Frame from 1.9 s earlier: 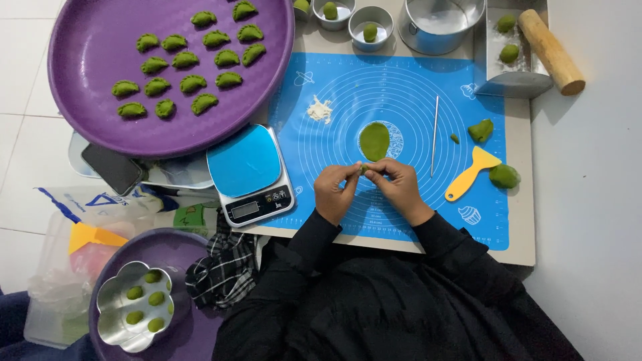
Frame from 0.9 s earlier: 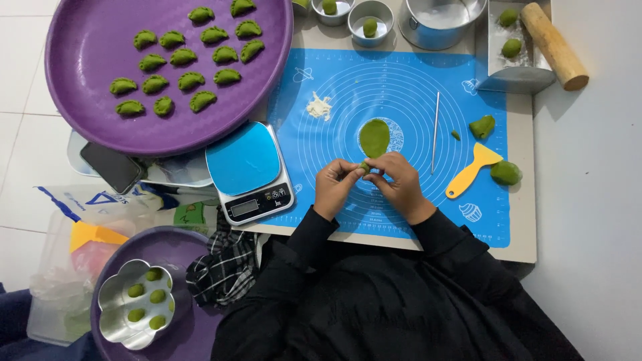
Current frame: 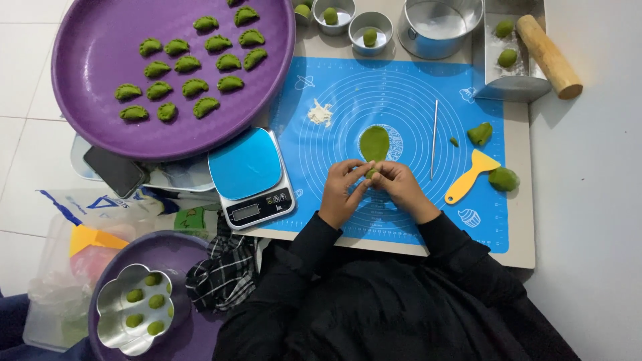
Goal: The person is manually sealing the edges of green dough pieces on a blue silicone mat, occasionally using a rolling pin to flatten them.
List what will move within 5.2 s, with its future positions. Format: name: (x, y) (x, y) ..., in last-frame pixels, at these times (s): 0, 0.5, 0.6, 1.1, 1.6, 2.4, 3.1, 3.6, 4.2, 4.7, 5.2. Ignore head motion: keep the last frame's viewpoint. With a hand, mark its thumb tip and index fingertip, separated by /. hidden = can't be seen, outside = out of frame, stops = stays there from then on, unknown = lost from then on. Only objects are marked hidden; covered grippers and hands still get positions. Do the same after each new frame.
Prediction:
small green dough piece: (371, 173) (366, 173) (369, 172) (368, 174) (369, 177) (364, 177) (372, 172) (360, 117) (350, 109) (373, 144) (374, 143)
left hand: (370, 180)/(373, 162) (359, 172)/(365, 165) (361, 172)/(366, 158) (362, 173)/(366, 164) (369, 178)/(363, 158) (362, 171)/(366, 176) (371, 180)/(375, 158) (329, 166)/(318, 143) (326, 164)/(319, 143) (367, 163)/(368, 148) (364, 143)/(370, 141)
right hand: (371, 173)/(373, 183) (364, 178)/(363, 178) (364, 179)/(367, 160) (370, 172)/(368, 168) (371, 171)/(372, 169) (366, 179)/(364, 170) (371, 171)/(374, 165) (359, 116)/(359, 108) (352, 112)/(350, 105) (375, 143)/(376, 138) (381, 145)/(377, 145)

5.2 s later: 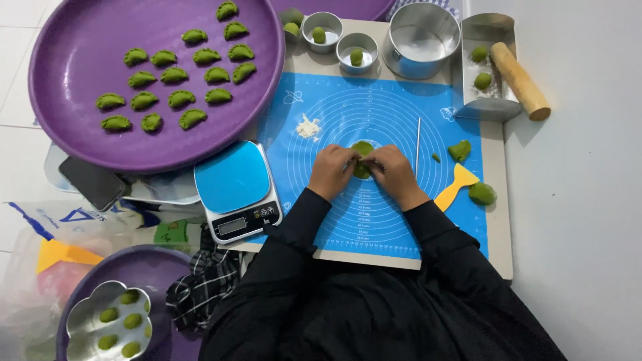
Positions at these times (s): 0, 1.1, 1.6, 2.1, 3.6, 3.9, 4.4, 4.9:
left hand: (351, 159)/(357, 157) (355, 159)/(356, 155) (356, 148)/(352, 144) (350, 146)/(351, 146) (354, 162)/(351, 138) (356, 163)/(353, 143) (354, 159)/(349, 150) (352, 161)/(345, 153)
right hand: (367, 161)/(364, 161) (369, 149)/(369, 152) (367, 145)/(371, 141) (369, 143)/(368, 142) (388, 158)/(369, 139) (388, 159)/(371, 148) (385, 156)/(372, 155) (384, 153)/(373, 156)

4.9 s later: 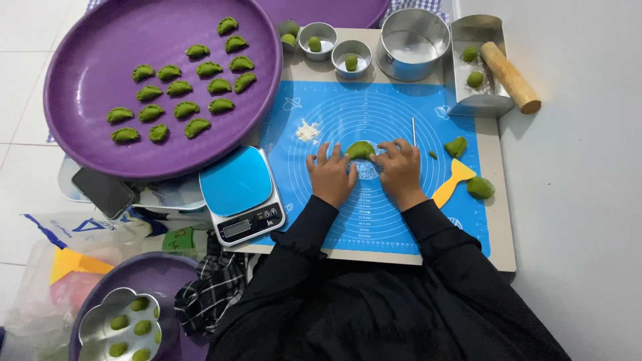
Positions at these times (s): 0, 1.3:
left hand: (353, 163)/(346, 156) (362, 171)/(358, 146)
right hand: (384, 155)/(373, 158) (361, 165)/(367, 143)

